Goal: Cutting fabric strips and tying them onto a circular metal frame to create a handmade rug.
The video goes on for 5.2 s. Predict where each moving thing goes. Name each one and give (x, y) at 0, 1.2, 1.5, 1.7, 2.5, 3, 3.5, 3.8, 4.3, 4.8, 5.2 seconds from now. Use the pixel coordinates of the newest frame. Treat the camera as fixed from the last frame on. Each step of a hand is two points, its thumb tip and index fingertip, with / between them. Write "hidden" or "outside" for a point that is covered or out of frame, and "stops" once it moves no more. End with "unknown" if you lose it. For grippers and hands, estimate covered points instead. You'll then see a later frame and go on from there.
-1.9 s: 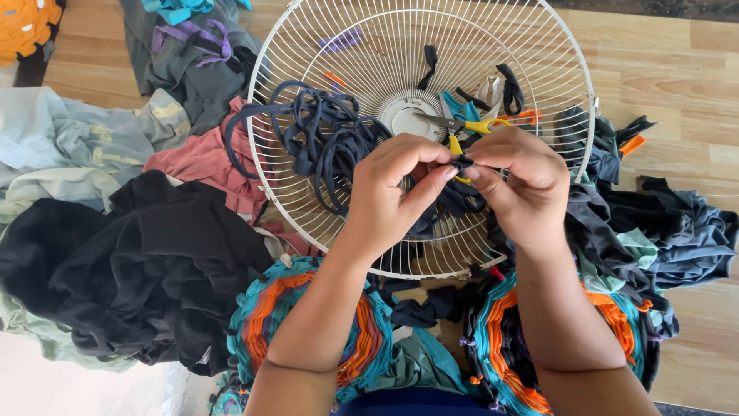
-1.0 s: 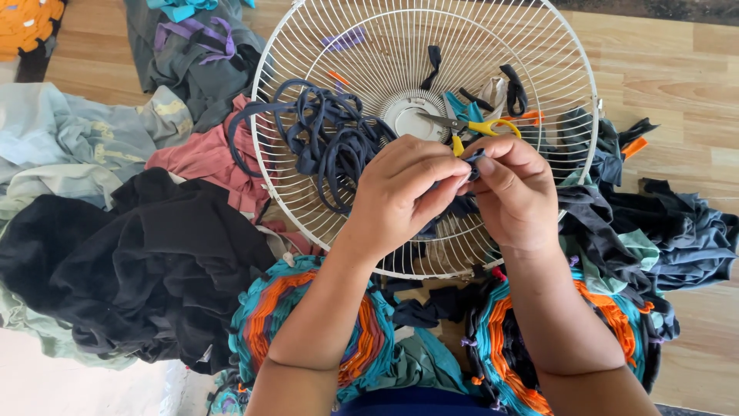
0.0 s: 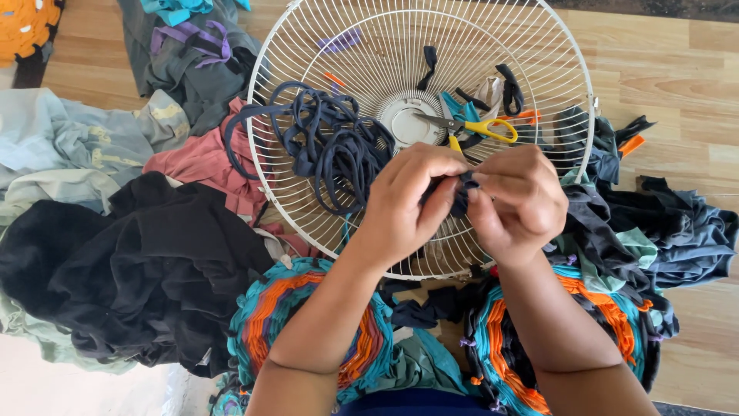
long navy fabric strip: (464, 185) (462, 193) (479, 185) (487, 184) (482, 180) (494, 165) (474, 133) (472, 121) (425, 207) (485, 153) (471, 153)
left hand: (454, 176)/(456, 167) (448, 189)/(449, 179) (458, 209)/(462, 195) (479, 200)/(480, 176) (470, 179)/(471, 174) (471, 194)/(452, 190) (416, 174)/(394, 174) (362, 123)/(335, 156) (441, 168)/(436, 174) (432, 187)/(414, 180) (402, 146)/(377, 170)
right hand: (469, 187)/(481, 184) (472, 186)/(472, 184) (554, 149)/(540, 160) (517, 175)/(506, 177) (489, 184)/(495, 176) (573, 143)/(546, 156) (641, 87)/(614, 106) (651, 88)/(627, 110) (440, 241)/(439, 233) (658, 120)/(629, 141) (581, 118)/(571, 137)

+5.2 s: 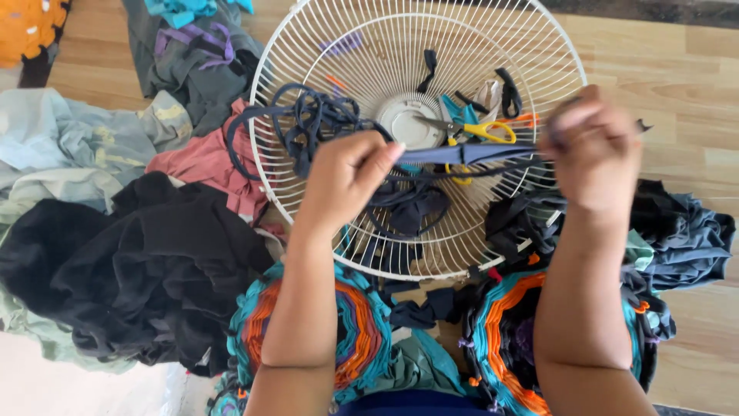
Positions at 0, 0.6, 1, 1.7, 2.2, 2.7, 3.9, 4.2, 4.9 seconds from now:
long navy fabric strip: (468, 154) (479, 137) (464, 141) (461, 150) (471, 144) (431, 208) (457, 147) (485, 164) (508, 140)
left hand: (399, 146)/(376, 170) (408, 164)/(396, 166) (332, 112)/(315, 153) (408, 163)/(407, 165) (349, 123)/(323, 149) (445, 171)/(427, 174) (414, 165)/(400, 169) (345, 130)/(347, 150) (430, 162)/(425, 185)
right hand: (574, 119)/(565, 137) (579, 151)/(568, 147) (717, 108)/(694, 136) (513, 165)/(514, 152) (720, 118)/(694, 139) (443, 209)/(439, 198) (535, 142)/(516, 160) (653, 116)/(623, 144) (680, 125)/(650, 158)

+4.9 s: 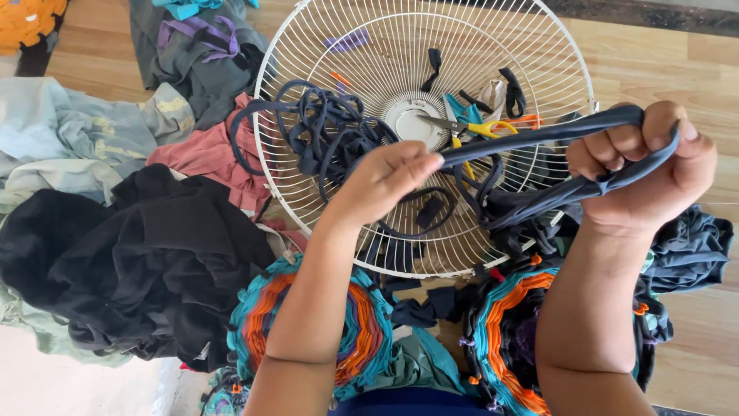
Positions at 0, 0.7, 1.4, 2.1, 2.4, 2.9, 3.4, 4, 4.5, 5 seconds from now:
long navy fabric strip: (514, 141) (459, 168) (477, 177) (478, 172) (474, 164) (483, 156) (483, 150) (473, 158) (462, 180) (433, 170)
left hand: (434, 161)/(429, 184) (207, 124)/(205, 127) (477, 186)/(475, 178) (475, 176)/(476, 174) (469, 163)/(466, 143) (469, 171)/(480, 151) (471, 170)/(481, 152) (466, 169)/(454, 163) (456, 173)/(463, 160) (401, 142)/(401, 131)
right hand: (686, 130)/(654, 161) outside/(714, 131) (504, 161)/(495, 159) (498, 177)/(503, 168) (503, 156)/(498, 145) (501, 154)/(497, 146) (501, 151)/(500, 140) (480, 162)/(488, 149) (480, 176)/(478, 157) (702, 94)/(683, 101)

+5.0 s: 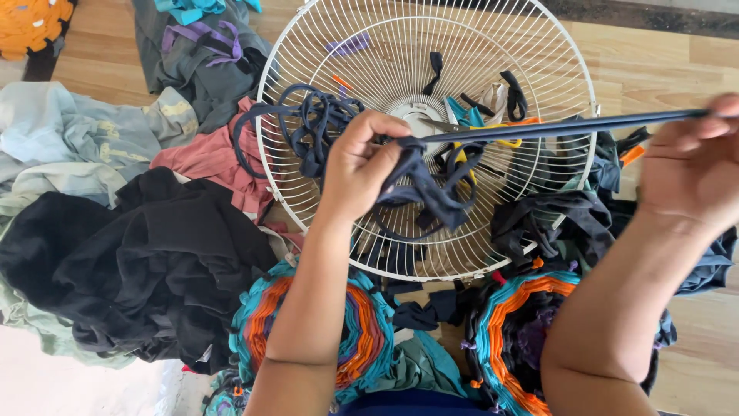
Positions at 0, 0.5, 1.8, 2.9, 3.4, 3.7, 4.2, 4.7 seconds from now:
long navy fabric strip: (433, 173) (449, 189) (475, 183) (441, 223) (450, 184) (440, 203) (455, 199) (489, 203)
left hand: (401, 145)/(401, 135) (429, 173)/(436, 160) (463, 179)/(464, 168) (448, 199)/(448, 183) (397, 161)/(392, 151) (434, 188)/(433, 174) (454, 191)/(451, 175) (482, 214)/(486, 200)
right hand: (701, 98)/(682, 105) (473, 196)/(474, 184) (520, 162)/(515, 181) (451, 214)/(442, 187) (575, 153)/(579, 111) (450, 209)/(452, 193) (473, 197)/(473, 205) (524, 161)/(526, 188)

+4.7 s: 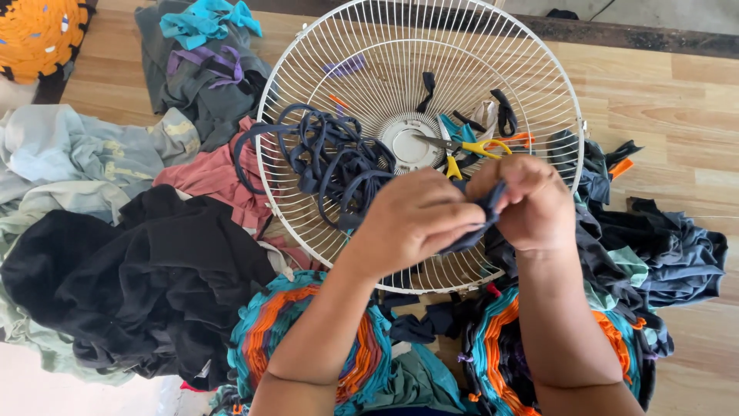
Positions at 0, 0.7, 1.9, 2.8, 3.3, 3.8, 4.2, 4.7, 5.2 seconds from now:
long navy fabric strip: (482, 216) (456, 191) (455, 199) (458, 190) (460, 197) (454, 194) (470, 191) (477, 174) (466, 166)
left hand: (475, 228)/(477, 213) (443, 202)/(453, 187) (446, 204)/(450, 176) (442, 179)/(440, 188) (447, 188)/(439, 181) (425, 182)/(415, 176) (420, 182)/(397, 194) (423, 168)/(394, 180) (262, 129)/(276, 143)
right hand: (514, 175)/(517, 201) (464, 205)/(469, 177) (462, 217)/(472, 197) (487, 188)/(495, 183) (468, 211)/(479, 199) (490, 199)/(494, 196) (574, 183)/(566, 193) (595, 153)/(611, 159) (671, 123)/(684, 144)

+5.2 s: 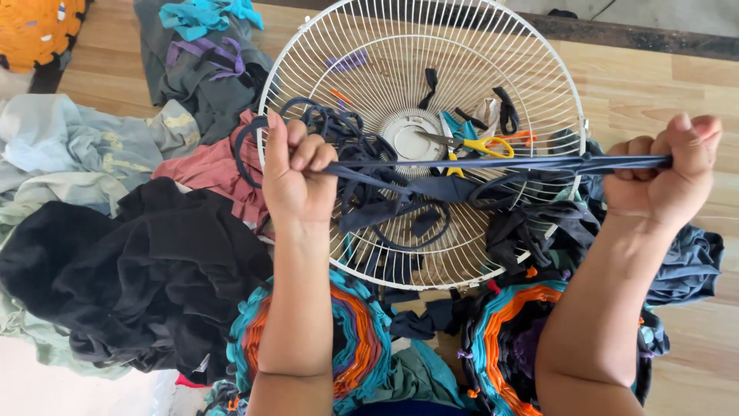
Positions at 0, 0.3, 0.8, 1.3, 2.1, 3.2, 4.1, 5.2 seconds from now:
long navy fabric strip: (473, 165) (491, 199) (441, 145) (470, 191) (451, 162) (464, 147) (457, 157) (436, 189)
left hand: (270, 124)/(284, 138) (492, 226)/(479, 155) (278, 128)/(307, 131) (421, 174)/(404, 131) (211, 129)/(231, 147) (329, 122)/(339, 161) (392, 156)/(404, 162) (369, 167)/(347, 173)
right hand: (677, 128)/(689, 149) (538, 163)/(558, 163) (559, 136)/(567, 132) (574, 174)/(580, 157) (666, 125)/(686, 127) (572, 131)/(561, 145) (534, 189)/(520, 166) (529, 161)/(519, 174)

